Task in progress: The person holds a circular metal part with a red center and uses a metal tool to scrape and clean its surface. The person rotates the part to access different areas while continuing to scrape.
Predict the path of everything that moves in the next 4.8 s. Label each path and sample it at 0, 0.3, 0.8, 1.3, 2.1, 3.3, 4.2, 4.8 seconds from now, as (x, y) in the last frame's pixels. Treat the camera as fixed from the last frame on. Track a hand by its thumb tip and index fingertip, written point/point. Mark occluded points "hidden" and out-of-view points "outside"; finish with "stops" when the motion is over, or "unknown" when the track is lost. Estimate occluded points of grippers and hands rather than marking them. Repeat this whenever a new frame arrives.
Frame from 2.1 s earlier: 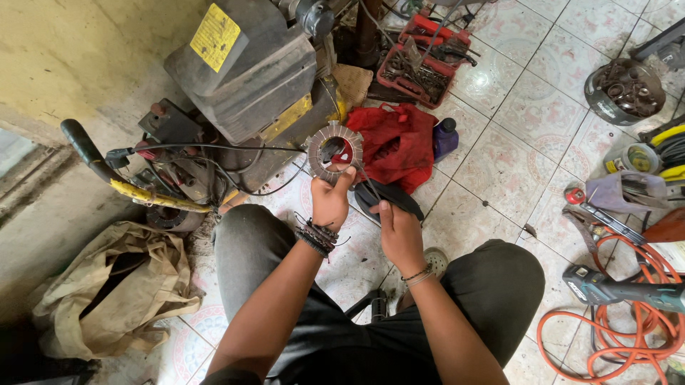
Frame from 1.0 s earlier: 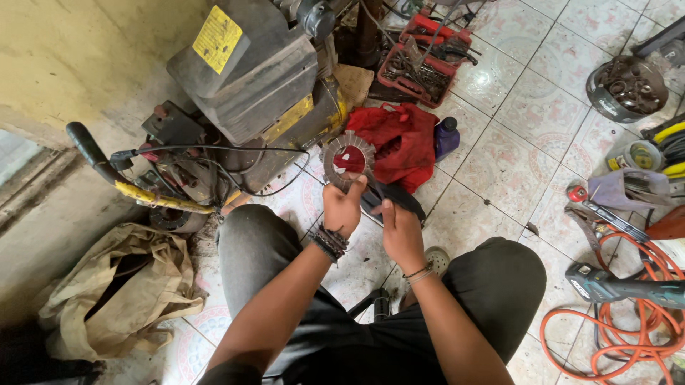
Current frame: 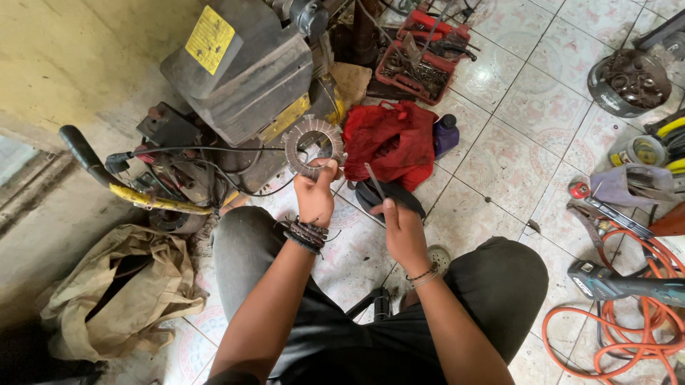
ring-shaped metal clutch plate: (314, 147) (330, 150) (334, 153) (318, 145) (348, 169) (338, 157) (340, 157) (348, 164)
thin hacksaw blade: (380, 190) (377, 192) (375, 191) (374, 195) (370, 188) (378, 175) (367, 181) (367, 172)
left hand: (334, 163)/(339, 164) (348, 167)/(352, 171) (350, 168)/(356, 170) (338, 160)/(344, 162) (349, 178)/(350, 178) (356, 174)/(360, 174) (359, 176)/(361, 176) (362, 184)/(367, 187)
right hand: (391, 200)/(371, 212) (388, 199)/(371, 207) (386, 199)/(370, 206) (384, 202)/(370, 212) (379, 200)/(372, 191) (386, 204)/(383, 172) (382, 209)/(370, 181) (381, 206)/(368, 176)

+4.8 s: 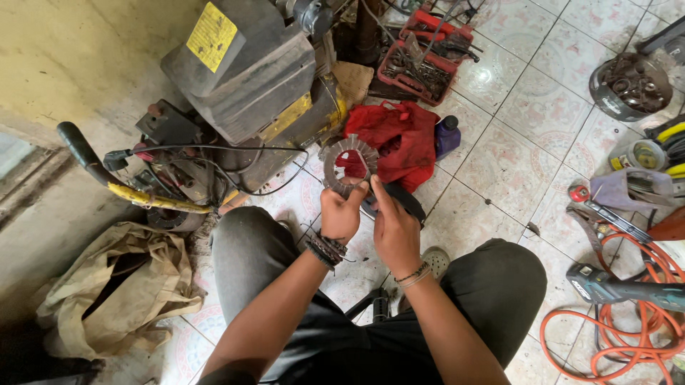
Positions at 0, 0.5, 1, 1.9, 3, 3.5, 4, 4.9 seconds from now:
ring-shaped metal clutch plate: (350, 166) (347, 168) (349, 166) (339, 157) (348, 167) (353, 175) (298, 144) (352, 163)
thin hacksaw blade: (369, 174) (367, 177) (368, 175) (368, 180) (367, 175) (368, 178) (361, 187) (385, 181)
left hand: (363, 186)/(368, 189) (362, 188)/(367, 189) (366, 188)/(369, 188) (355, 174)/(360, 176) (362, 186)/(367, 188) (371, 192)/(376, 200) (318, 158)/(324, 159) (357, 178)/(359, 178)
right hand: (382, 208)/(370, 179) (381, 211)/(369, 182) (382, 206)/(369, 176) (384, 211)/(369, 183) (380, 209)/(367, 177) (382, 212)/(369, 181) (383, 218)/(365, 191) (398, 205)/(389, 179)

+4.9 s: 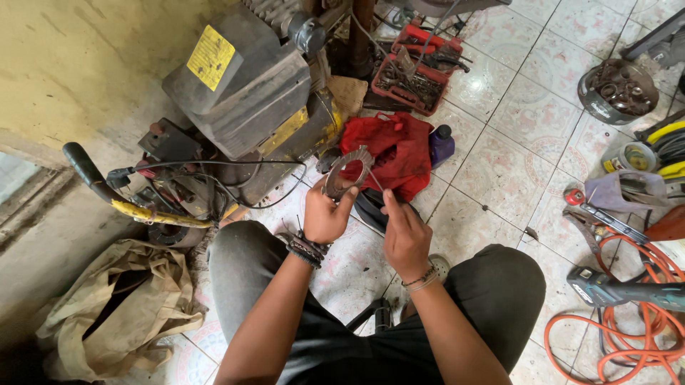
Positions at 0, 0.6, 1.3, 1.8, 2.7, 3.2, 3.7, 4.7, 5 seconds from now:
ring-shaped metal clutch plate: (349, 173) (339, 168) (341, 174) (340, 176) (329, 170) (313, 161) (322, 163) (345, 180) (306, 162)
thin hacksaw blade: (381, 189) (367, 185) (361, 187) (362, 187) (361, 192) (371, 193) (364, 195) (363, 188) (359, 200)
left hand: (354, 187)/(356, 188) (356, 183)/(361, 183) (357, 190)/(361, 191) (359, 191)/(363, 194) (347, 185)/(353, 189) (332, 175)/(337, 177) (341, 179)/(345, 179) (359, 197)/(363, 199) (326, 175)/(332, 179)
right hand: (395, 212)/(385, 188) (384, 219)/(372, 189) (378, 220)/(366, 190) (380, 219)/(366, 189) (379, 223)/(365, 196) (388, 226)/(373, 197) (382, 224)/(366, 196) (380, 221)/(365, 192) (379, 230)/(361, 202)

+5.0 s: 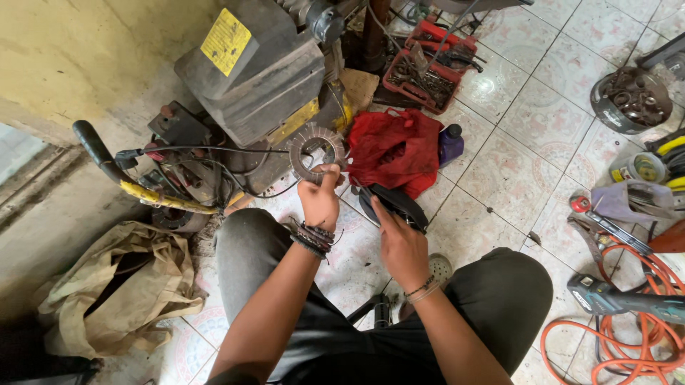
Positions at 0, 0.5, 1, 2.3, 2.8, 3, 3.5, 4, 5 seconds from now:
ring-shaped metal clutch plate: (317, 154) (343, 157) (352, 162) (386, 179) (384, 177) (373, 169) (370, 165) (360, 159) (362, 165)
thin hacksaw blade: (368, 195) (385, 186) (395, 185) (410, 208) (413, 206) (397, 198) (391, 194) (386, 196) (385, 196)
left hand: (336, 168)/(342, 172) (355, 174)/(359, 176) (359, 178)/(363, 181) (387, 198)/(383, 206) (384, 201)/(380, 214) (381, 188)/(384, 200) (383, 186)/(386, 199) (374, 179)/(381, 192) (370, 190)/(376, 197)
right hand: (387, 227)/(370, 197) (401, 217)/(391, 190) (410, 210)/(401, 187) (403, 196)/(401, 197) (405, 197)/(402, 198) (407, 197)/(391, 194) (396, 193)/(381, 205) (392, 201)/(381, 197) (393, 203)/(382, 204)

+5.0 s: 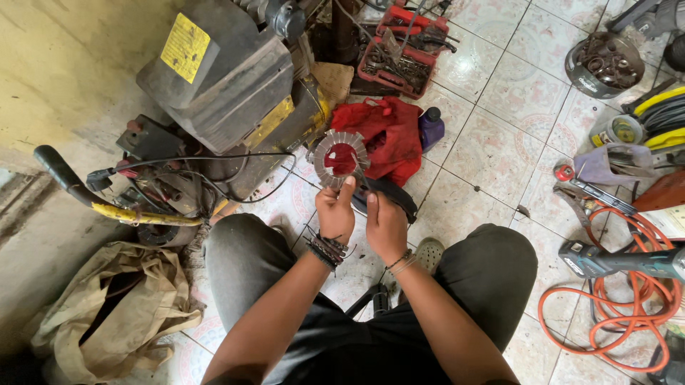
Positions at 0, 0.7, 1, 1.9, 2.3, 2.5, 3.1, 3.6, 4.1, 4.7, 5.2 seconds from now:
ring-shaped metal clutch plate: (340, 158) (341, 161) (325, 151) (325, 150) (338, 158) (339, 160) (313, 147) (320, 149) (342, 159) (301, 143) (336, 150)
thin hacksaw blade: (366, 187) (366, 188) (362, 191) (363, 191) (365, 189) (363, 190) (361, 191) (360, 190) (365, 186) (364, 192) (387, 183)
left hand: (352, 183)/(358, 189) (351, 183)/(357, 184) (337, 177)/(342, 179) (337, 178)/(343, 179) (347, 181)/(353, 187) (347, 182)/(356, 188) (325, 172)/(330, 176) (335, 172)/(339, 187) (351, 183)/(356, 186) (315, 169)/(321, 170) (344, 170)/(348, 173)
right hand: (374, 194)/(364, 196) (374, 193)/(364, 198) (369, 196)/(360, 200) (369, 197)/(357, 200) (373, 193)/(360, 197) (372, 198)/(360, 200) (368, 197)/(356, 200) (365, 197)/(356, 196) (372, 194)/(365, 191) (373, 198)/(361, 202) (389, 191)/(371, 188)

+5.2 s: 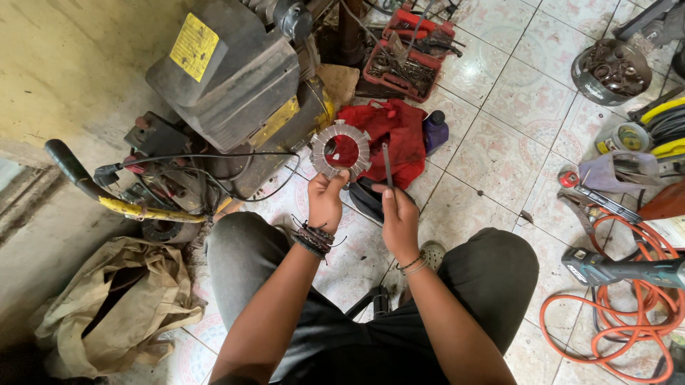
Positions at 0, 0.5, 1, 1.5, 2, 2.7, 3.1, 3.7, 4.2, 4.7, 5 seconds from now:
ring-shaped metal clutch plate: (340, 151) (367, 165) (363, 165) (350, 159) (339, 154) (326, 149) (365, 165) (393, 163) (395, 122) (390, 125) (388, 129)
thin hacksaw blade: (390, 184) (405, 198) (400, 181) (377, 185) (371, 188) (381, 184) (402, 193) (418, 193) (438, 129) (427, 137) (425, 138)
left hand: (348, 171)/(352, 173) (368, 188)/(372, 189) (375, 186)/(378, 186) (363, 178)/(368, 176) (352, 175)/(356, 173) (342, 168)/(344, 169) (375, 187)/(376, 186) (347, 168)/(363, 172) (361, 139)/(361, 147) (373, 147)/(366, 139) (360, 152)/(365, 146)
right hand: (391, 192)/(374, 189) (390, 187)/(383, 186) (402, 182)/(383, 186) (384, 187)/(370, 201) (378, 194)/(364, 201) (387, 190)/(368, 192) (392, 184)/(382, 181) (410, 175)/(400, 175) (421, 121)/(419, 130) (412, 126)/(407, 134) (411, 129)/(405, 137)

